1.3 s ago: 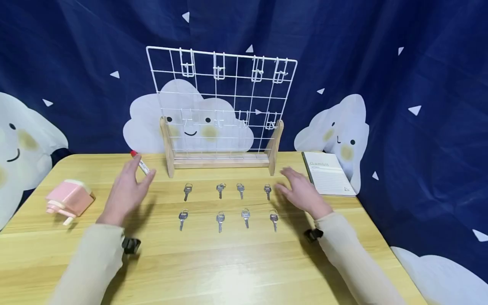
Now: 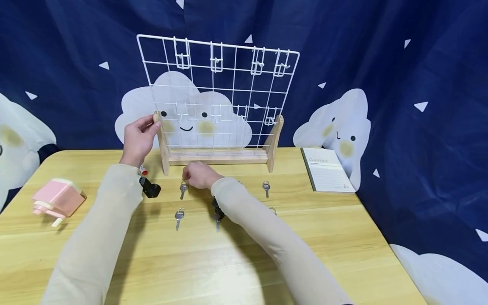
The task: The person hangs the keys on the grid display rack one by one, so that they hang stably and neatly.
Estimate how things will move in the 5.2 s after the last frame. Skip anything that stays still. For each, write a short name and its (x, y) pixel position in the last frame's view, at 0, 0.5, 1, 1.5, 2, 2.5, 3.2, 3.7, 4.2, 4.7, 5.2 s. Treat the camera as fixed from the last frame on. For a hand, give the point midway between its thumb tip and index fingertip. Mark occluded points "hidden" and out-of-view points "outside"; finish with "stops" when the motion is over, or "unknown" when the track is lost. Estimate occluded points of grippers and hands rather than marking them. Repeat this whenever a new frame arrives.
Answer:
silver key with ring: (183, 190) (182, 191) (183, 177) (185, 168) (185, 161) (182, 144) (182, 121) (185, 96) (182, 75) stops
right hand: (182, 182) (183, 182) (180, 174) (183, 161) (182, 152) (179, 134) (180, 109) (184, 82) (180, 55) (181, 57) (185, 68)

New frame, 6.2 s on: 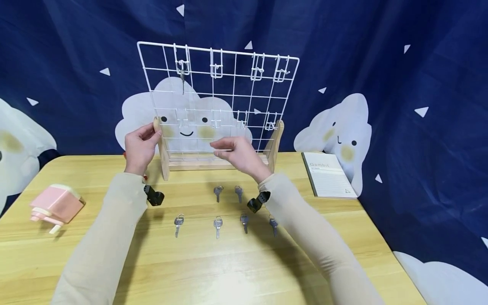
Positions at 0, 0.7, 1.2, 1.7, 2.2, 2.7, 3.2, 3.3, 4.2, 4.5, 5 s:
silver key with ring: (217, 193) (217, 193) (218, 193) (218, 193) (217, 194) (217, 189) (216, 179) (217, 177) (221, 158) (221, 152) (220, 140)
right hand: (210, 150) (218, 180) (218, 189) (218, 188) (219, 185) (217, 181) (216, 171) (216, 168) (220, 149) (220, 141) (220, 129)

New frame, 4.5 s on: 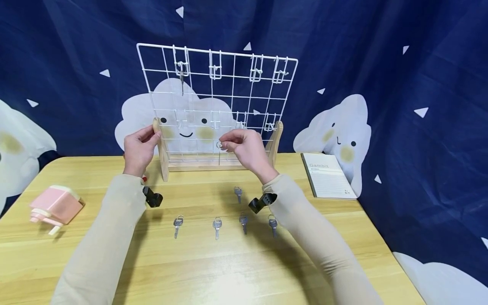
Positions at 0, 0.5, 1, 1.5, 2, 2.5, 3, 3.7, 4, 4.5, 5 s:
silver key with ring: (220, 152) (218, 140) (216, 127) (216, 113) (220, 90) (217, 80) (213, 83) stops
right hand: (219, 142) (219, 130) (217, 114) (217, 97) (221, 74) (219, 64) (218, 72) (230, 112) (237, 135) (246, 160) (239, 184)

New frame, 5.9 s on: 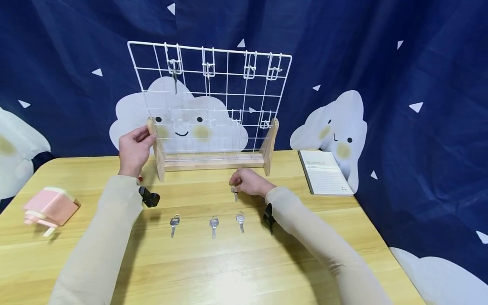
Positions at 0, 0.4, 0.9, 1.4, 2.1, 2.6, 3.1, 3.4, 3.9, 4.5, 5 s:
silver key with ring: (235, 192) (235, 193) (236, 194) (236, 189) (236, 180) (237, 172) (240, 159) (241, 148) (245, 131) (249, 96) (255, 81)
right hand: (230, 189) (231, 189) (235, 187) (235, 180) (237, 174) (237, 166) (240, 150) (241, 140) (248, 119) (252, 81) (259, 66)

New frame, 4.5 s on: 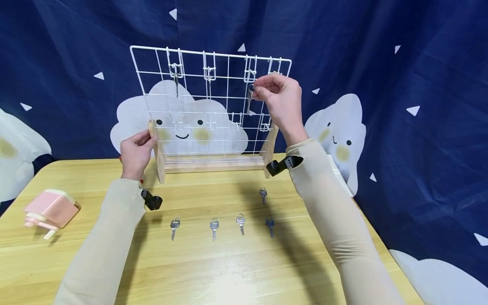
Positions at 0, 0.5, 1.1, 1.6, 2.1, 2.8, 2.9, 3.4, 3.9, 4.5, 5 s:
silver key with ring: (249, 99) (255, 84) (252, 88) stops
silver key with ring: (263, 195) (263, 195) (263, 195) (263, 195) (263, 195) (263, 195) (263, 195) (264, 194) (265, 197) (264, 186) (264, 175)
right hand: (253, 85) (259, 70) (258, 74) (261, 95) (264, 152) (263, 180) (263, 183) (261, 189) (263, 190) (264, 181) (264, 169)

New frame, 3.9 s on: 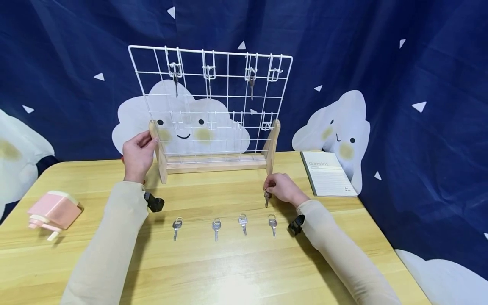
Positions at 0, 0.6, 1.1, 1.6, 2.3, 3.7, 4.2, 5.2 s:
silver key with ring: (267, 197) (266, 186) (265, 175) (270, 161) (273, 138) (280, 89) (282, 85) (274, 83)
right hand: (265, 190) (266, 181) (266, 168) (270, 148) (273, 125) (283, 73) (286, 68) (283, 84)

